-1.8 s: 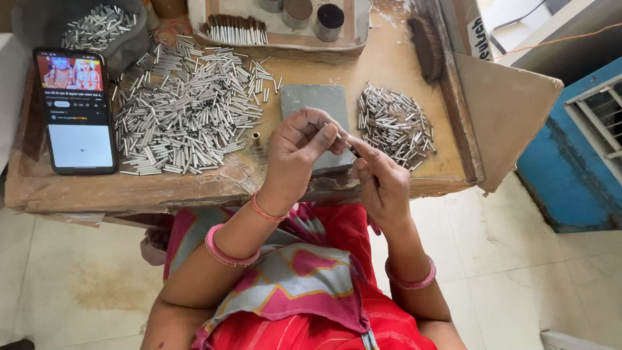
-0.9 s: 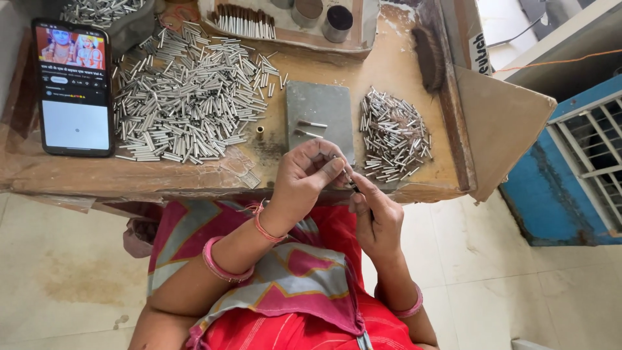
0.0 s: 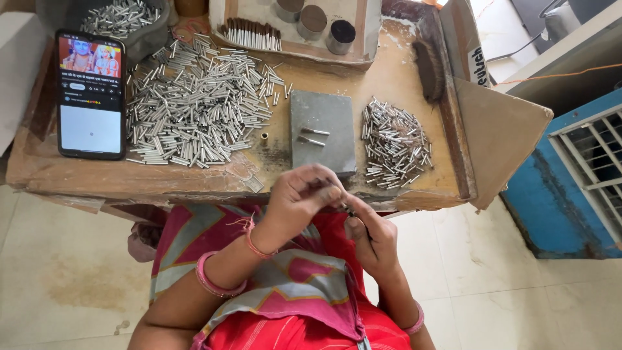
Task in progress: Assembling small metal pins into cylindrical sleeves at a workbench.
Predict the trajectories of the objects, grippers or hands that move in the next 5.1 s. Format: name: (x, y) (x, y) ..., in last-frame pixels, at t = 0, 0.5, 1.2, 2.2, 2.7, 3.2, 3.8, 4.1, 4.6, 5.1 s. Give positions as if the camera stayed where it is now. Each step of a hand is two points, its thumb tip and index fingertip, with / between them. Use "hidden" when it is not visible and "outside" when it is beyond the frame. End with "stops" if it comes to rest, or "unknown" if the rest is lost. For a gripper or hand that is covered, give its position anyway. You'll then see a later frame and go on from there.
small dark hand tool: (352, 213) (377, 220) (369, 221) (371, 228) (398, 180) (395, 171) (374, 163) (371, 168) (388, 171) (389, 201)
metal sleeve with brown bristles: (343, 204) (354, 209) (349, 201) (349, 220) (334, 170) hidden hidden hidden hidden (311, 146)
metal sleeve with brown bristles: hidden hidden hidden hidden hidden (378, 160) (363, 145) (363, 149) (360, 140) (367, 187)
left hand: (337, 190)/(337, 188) (348, 206)/(350, 203) (348, 207)/(346, 199) (348, 213)/(344, 207) (331, 171)/(327, 168) (358, 160)/(361, 143) (359, 144)/(359, 145) (358, 144)/(358, 144) (358, 139)/(358, 136) (364, 177)/(364, 176)
right hand: (353, 218)/(348, 194) (357, 213)/(363, 212) (355, 213)/(354, 213) (357, 223)/(352, 224) (385, 169)/(386, 159) (379, 161)/(380, 156) (373, 165)/(369, 150) (372, 170)/(369, 152) (380, 158)/(381, 149) (369, 191)/(372, 192)

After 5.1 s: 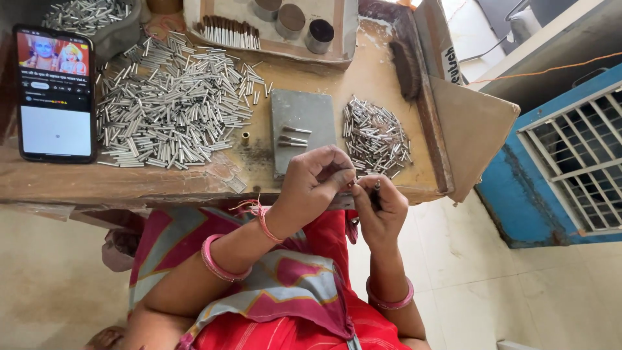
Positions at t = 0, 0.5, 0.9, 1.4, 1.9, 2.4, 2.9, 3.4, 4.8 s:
small dark hand tool: (375, 195) (364, 212) (366, 213) (369, 211) (371, 186) (374, 154) (355, 163) (355, 188) (353, 223)
metal sleeve with brown bristles: (353, 183) (350, 193) (349, 197) (350, 191) (328, 183) (316, 171) (305, 159) (294, 148) (294, 148)
metal sleeve with brown bristles: hidden hidden hidden hidden hidden hidden (348, 148) (344, 173) (333, 201)
left hand: (350, 173)/(349, 172) (351, 187)/(349, 182) (349, 189)/(345, 188) (351, 199)/(342, 196) (326, 184)/(323, 178) (332, 148)/(332, 134) (340, 137)/(339, 141) (339, 172)/(337, 169) (334, 199)/(330, 198)
right hand: (355, 186)/(358, 188) (347, 201)/(346, 202) (350, 204)/(350, 206) (352, 204)/(352, 202) (355, 176)/(353, 177) (355, 153)/(360, 153) (357, 166)/(352, 149) (346, 183)/(347, 158) (334, 211)/(337, 204)

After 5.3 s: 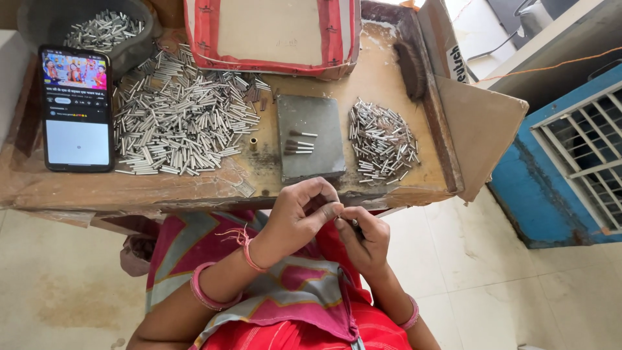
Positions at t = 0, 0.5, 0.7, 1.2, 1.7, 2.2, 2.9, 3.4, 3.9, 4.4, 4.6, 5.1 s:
small dark hand tool: (358, 230) (383, 209) (384, 191) (379, 190) (352, 196) (357, 213) (371, 229) (363, 233) (366, 235) (388, 187) (385, 187) (377, 188)
metal sleeve with brown bristles: (337, 214) (333, 203) (309, 157) (295, 155) stops
metal sleeve with brown bristles: hidden hidden hidden hidden (342, 180) (343, 196) (348, 213) (341, 203) (345, 217) (323, 179) hidden hidden
left hand: (338, 207)/(334, 206) (326, 204)/(324, 197) (308, 162)/(308, 155) (354, 198)/(364, 182) (337, 174)/(334, 172) (339, 190)/(337, 186) (344, 206)/(342, 205) (343, 209)/(343, 204) (344, 212)/(339, 206) (321, 183)/(318, 177) (306, 158)/(304, 145) (354, 176)/(350, 163)
right hand: (340, 218)/(340, 214) (365, 203)/(361, 206) (374, 182)/(376, 174) (363, 189)/(362, 186) (351, 200)/(348, 182) (347, 206)/(346, 181) (352, 218)/(359, 217) (346, 223)/(350, 218) (350, 222)/(350, 222) (380, 179)/(383, 174) (376, 179)/(380, 175) (355, 180)/(360, 177)

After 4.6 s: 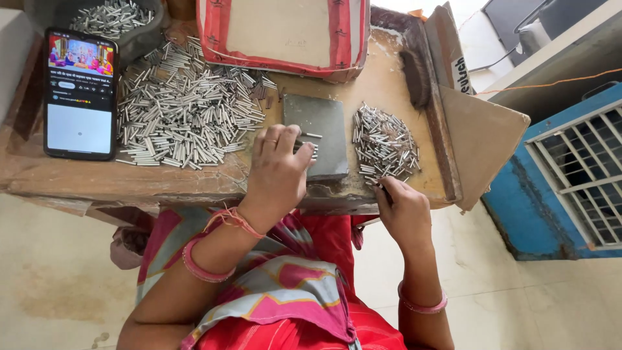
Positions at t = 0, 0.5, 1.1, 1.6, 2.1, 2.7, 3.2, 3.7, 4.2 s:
small dark hand tool: (386, 194) (378, 195) (372, 203) (362, 207) (375, 224) (376, 229) (376, 239) (373, 221) (379, 194)
metal sleeve with brown bristles: hidden (358, 180) (356, 187) (350, 191) (356, 208) (363, 213) (360, 217) (346, 210) hidden
left hand: (310, 162)/(309, 149) (356, 182)/(354, 170) (350, 182)/(351, 184) (349, 190)/(346, 190) (350, 210)/(354, 207) (358, 215)/(357, 206) (357, 221)/(347, 215) (337, 209)/(337, 200) (309, 162)/(309, 147)
right hand: (377, 186)/(381, 182) (356, 186)/(361, 183) (358, 193)/(359, 184) (353, 198)/(356, 172) (357, 211)/(357, 210) (363, 216)/(364, 216) (361, 224)/(362, 222) (362, 205)/(362, 204) (371, 186)/(372, 178)

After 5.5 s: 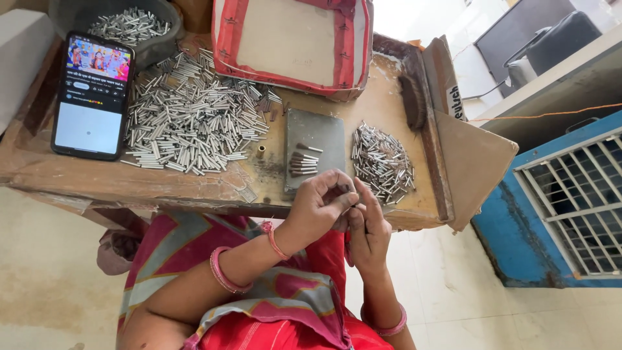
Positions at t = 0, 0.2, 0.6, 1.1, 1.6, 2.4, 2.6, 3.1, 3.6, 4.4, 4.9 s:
small dark hand tool: (361, 215) (355, 219) (371, 238) (374, 244) (366, 250) (365, 248) (366, 247) (368, 251) (368, 252) (362, 247) (356, 246)
metal sleeve with brown bristles: (354, 199) (350, 209) (362, 223) (358, 225) (349, 215) (347, 221) (347, 221) (351, 227) (352, 233) (347, 228) (347, 225)
left hand: (354, 197)/(351, 197) (348, 200)/(346, 198) (355, 223)/(359, 218) (356, 219)/(354, 217) (347, 210)/(347, 210) (348, 220)/(340, 217) (349, 223)/(340, 217) (353, 230)/(343, 222) (354, 229)/(347, 223) (347, 227)/(342, 222) (347, 227)/(342, 221)
right hand: (356, 208)/(361, 182) (353, 223)/(352, 203) (359, 226)/(357, 225) (362, 229)/(363, 232) (353, 238)/(351, 239) (349, 236)/(352, 231) (351, 236)/(354, 231) (351, 238)/(353, 235) (355, 240)/(351, 235) (345, 234)/(347, 232) (341, 233)/(342, 231)

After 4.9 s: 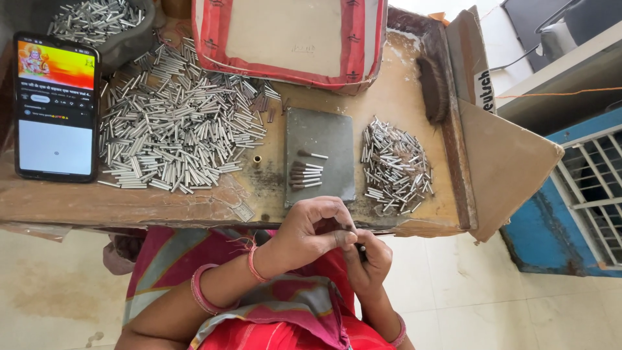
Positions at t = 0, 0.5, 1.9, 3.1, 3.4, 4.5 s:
small dark hand tool: (362, 254) (365, 257) (382, 203) (374, 197) (385, 213) (376, 205)
metal sleeve with brown bristles: (351, 233) (353, 235) (312, 174) hidden hidden hidden
metal sleeve with brown bristles: hidden hidden hidden (368, 182) (363, 197) (370, 190)
left hand: (351, 238)/(346, 232) (351, 239)/(344, 234) (311, 177)/(306, 161) (364, 175)/(359, 175) (368, 185)/(364, 182) (366, 178)/(364, 176)
right hand: (345, 240)/(346, 236) (346, 242)/(349, 240) (372, 194)/(376, 188) (374, 199)/(373, 179) (369, 197)/(370, 193) (375, 208)/(376, 190)

